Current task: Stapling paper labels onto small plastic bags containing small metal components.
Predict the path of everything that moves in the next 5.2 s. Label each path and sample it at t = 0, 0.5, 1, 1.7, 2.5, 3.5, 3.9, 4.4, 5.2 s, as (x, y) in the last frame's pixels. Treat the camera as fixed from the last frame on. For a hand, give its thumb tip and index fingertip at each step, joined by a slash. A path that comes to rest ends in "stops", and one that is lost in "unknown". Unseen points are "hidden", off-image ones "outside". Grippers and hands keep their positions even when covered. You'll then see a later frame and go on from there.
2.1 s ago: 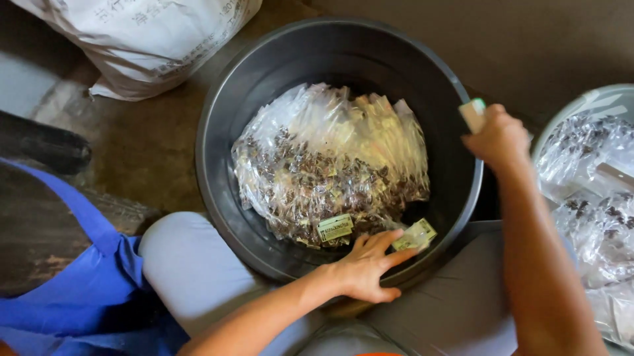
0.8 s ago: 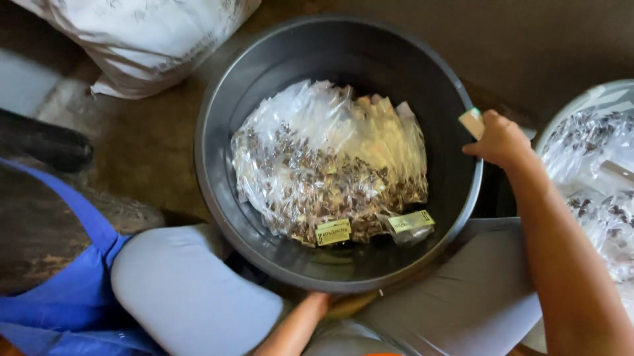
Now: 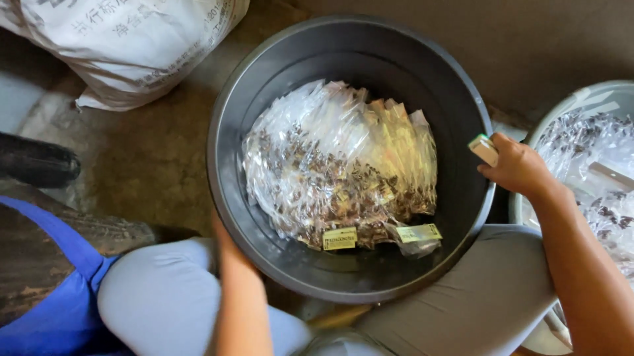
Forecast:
green and white stapler: (484, 150) (485, 119) (425, 224) (434, 207) (415, 175) (486, 123) (493, 125) (487, 124) (497, 131)
paper label with plastic bags attached: (418, 235) (418, 235) (411, 225) (417, 226) (416, 130) (417, 124) (425, 130) (417, 127) (431, 131)
small clear bag of metal parts: hidden hidden hidden (351, 106) (379, 150) (391, 141) (403, 161) (399, 162) (408, 163)
left hand: (201, 175)/(211, 175) (299, 110)/(303, 103) (325, 112)/(321, 113) (344, 114)/(334, 117) (403, 138)/(391, 112) (397, 119)/(375, 86) (410, 132)/(426, 124) (402, 138)/(411, 108) (407, 147)/(422, 123)
right hand: (486, 171)/(496, 152) (464, 118)/(467, 107) (428, 224)/(422, 216) (435, 228)/(434, 195) (422, 157)/(418, 154) (429, 130)/(456, 126) (436, 135)/(464, 127) (435, 136)/(459, 125) (440, 136)/(468, 126)

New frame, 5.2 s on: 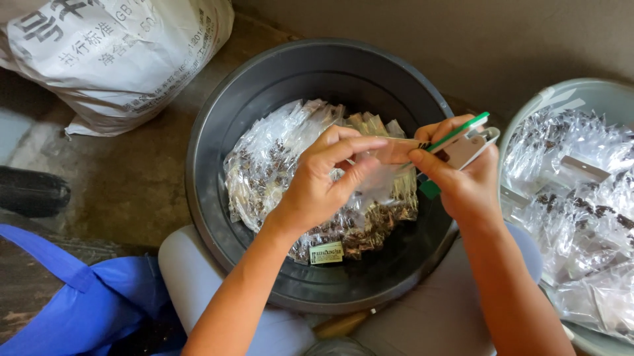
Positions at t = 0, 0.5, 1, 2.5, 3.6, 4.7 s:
green and white stapler: (459, 144) (428, 128) (474, 120) (426, 127) (463, 120) (428, 123)
paper label with plastic bags attached: (392, 152) (381, 163) (398, 129) (371, 123) (381, 150) (365, 161)
small clear bag of metal parts: (381, 180) (373, 180) (382, 160) hidden hidden hidden
small clear bag of metal parts: hidden hidden hidden (378, 123) (372, 181) (360, 189)
left hand: (376, 167)/(387, 144) (378, 165)/(374, 158) (384, 130)/(382, 125) (384, 155)/(370, 152) (384, 153)/(381, 135) (359, 158)/(352, 154)
right hand: (410, 152)/(433, 141) (423, 105)/(414, 117) (446, 121)/(448, 109) (392, 138)/(404, 126) (454, 94)/(447, 104) (408, 106)/(416, 115)

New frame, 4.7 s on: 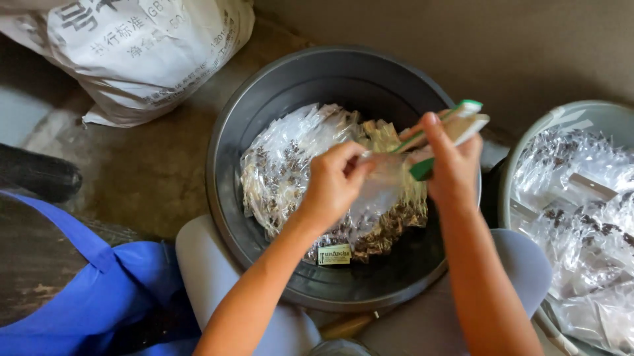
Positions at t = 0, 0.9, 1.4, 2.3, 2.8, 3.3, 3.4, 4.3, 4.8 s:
green and white stapler: (446, 133) (425, 174) (433, 174) (611, 166) (594, 187) (581, 204) (578, 207) (492, 141) (467, 138)
paper label with plastic bags attached: (381, 165) (383, 163) (389, 176) (521, 179) outside hidden hidden hidden hidden
pale green paper label: (334, 254) (334, 254) (334, 254) (331, 254) (330, 253) (376, 207) (368, 218) (443, 118) (424, 117)
left hand: (376, 162)/(370, 157) (370, 173)/(368, 167) (366, 134)/(365, 105) (381, 255)/(383, 238) (324, 248)/(332, 238) (367, 203)/(365, 204) (364, 209)/(360, 213) (332, 111)/(327, 116) (342, 117)/(333, 113)
right hand: (427, 115)/(434, 125) (396, 175)/(411, 167) (406, 193)/(416, 184) (571, 179)/(583, 186) outside (592, 235)/(596, 228) (544, 216)/(562, 206) (464, 146)/(482, 129) (437, 145)/(449, 131)

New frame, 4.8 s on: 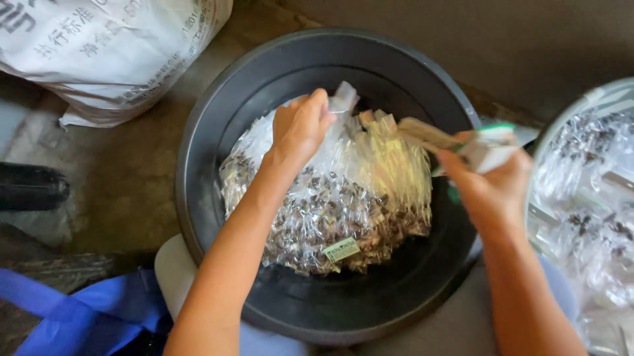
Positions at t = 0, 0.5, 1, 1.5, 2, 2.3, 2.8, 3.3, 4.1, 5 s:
green and white stapler: (485, 150) (465, 164) (465, 194) (474, 160) (515, 160) (546, 164) (493, 156) (457, 156) (470, 184) (485, 172)
pale green paper label: (428, 134) (340, 249) (375, 283) (385, 238) (420, 191) (472, 148) (432, 152) (372, 185) (349, 253) (408, 175)
small clear bag of metal parts: (339, 111) (373, 182) (368, 251) (386, 220) (402, 199) (436, 156) (423, 174) hidden hidden hidden
small clear bag of metal parts: hidden hidden hidden hidden hidden hidden (344, 111) (369, 169) (356, 236) (398, 192)
left hand: (330, 119)/(319, 115) (379, 228)/(336, 171) (379, 239)/(390, 227) (394, 202)/(386, 200) (433, 184)/(430, 164) (349, 103)/(343, 107) (336, 124)/(331, 120) (362, 197)/(337, 176) (363, 212)/(359, 187) (404, 169)/(400, 154)
right hand: (446, 159)/(461, 141) (411, 179)/(437, 159) (410, 213)/(430, 190) (474, 140)/(475, 143) (474, 164)/(493, 138) (506, 164)/(531, 151) (455, 164)/(474, 150) (410, 159)/(430, 151) (422, 191)/(444, 175) (454, 180)/(466, 162)

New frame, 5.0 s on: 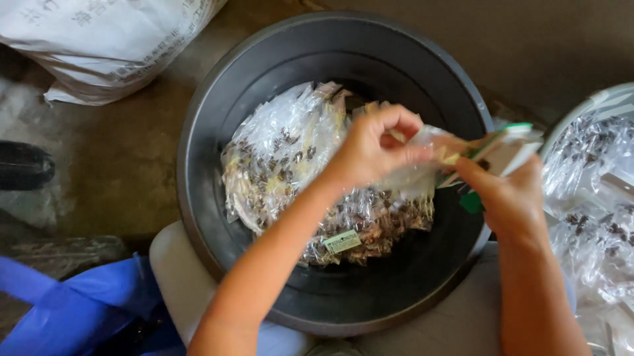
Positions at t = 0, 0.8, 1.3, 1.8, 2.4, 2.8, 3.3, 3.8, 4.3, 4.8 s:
green and white stapler: (495, 156) (508, 153) (464, 139) (485, 171) (459, 171) (490, 161) (441, 132) (427, 136) (454, 158) (433, 144)
pale green paper label: (436, 144) (441, 139) (375, 125) (415, 182) (381, 161) (373, 167) (388, 173) (388, 177) (394, 175) (390, 179)
small clear bag of metal parts: (411, 173) (422, 161) hidden hidden hidden hidden hidden hidden hidden hidden
small clear bag of metal parts: hidden (335, 93) (403, 142) (396, 210) (371, 214) (361, 219) (387, 204) (394, 206) (393, 201) (395, 211)
left hand: (421, 147)/(419, 132) (332, 122)/(324, 120) (405, 195)/(376, 171) (404, 212)/(433, 187) (386, 194)/(401, 177) (390, 173)/(379, 157) (393, 179)/(385, 170) (400, 184)/(391, 184) (395, 183)/(388, 179) (400, 186)/(393, 183)
right hand: (465, 164)/(477, 147) (466, 159)/(479, 147) (417, 149)/(440, 134) (433, 185)/(459, 165) (403, 174)/(437, 168) (452, 140)/(475, 143) (431, 96)/(429, 129) (412, 106)/(417, 140) (489, 127)/(460, 147) (426, 114)/(425, 144)

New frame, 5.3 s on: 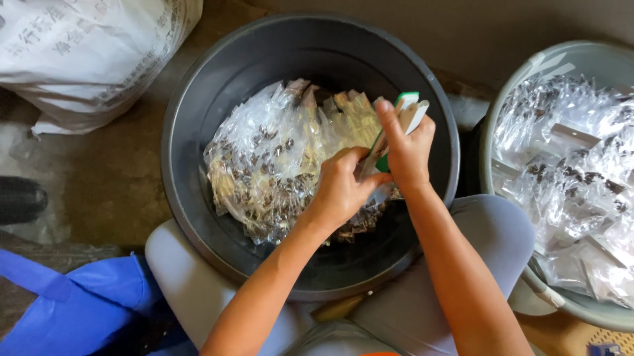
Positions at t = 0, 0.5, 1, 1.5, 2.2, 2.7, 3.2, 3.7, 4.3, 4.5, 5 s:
green and white stapler: (396, 129) (446, 119) (413, 145) (395, 152) (407, 164) (410, 145) (485, 149) (532, 152) (578, 156) (489, 144) (462, 114)
pale green paper label: (365, 166) (350, 149) (366, 136) (356, 148) (361, 157) (378, 159) (445, 163) hidden hidden hidden hidden
pale green paper label: (331, 223) (331, 223) (331, 223) (331, 223) (331, 223) (331, 223) (335, 218) (337, 215) (345, 179) (364, 109) (414, 91)
small clear bag of metal parts: (376, 196) (347, 183) (366, 167) (353, 176) (342, 73) (377, 212) (405, 208) hidden hidden hidden hidden
left hand: (395, 180)/(371, 157) (353, 156)/(347, 138) (380, 173)/(340, 120) (337, 155)/(330, 151) (390, 179)/(318, 66) (402, 185)/(393, 151) (397, 241)/(378, 228) (330, 217)/(328, 193) (338, 165)/(341, 163) (343, 128)/(339, 125) (307, 90)/(310, 91)
right hand: (378, 101)/(391, 129) (447, 95)/(436, 112) (378, 155)/(399, 146) (376, 157)/(394, 147) (383, 165)/(396, 158) (394, 167)/(411, 148) (465, 170)/(481, 152) unknown

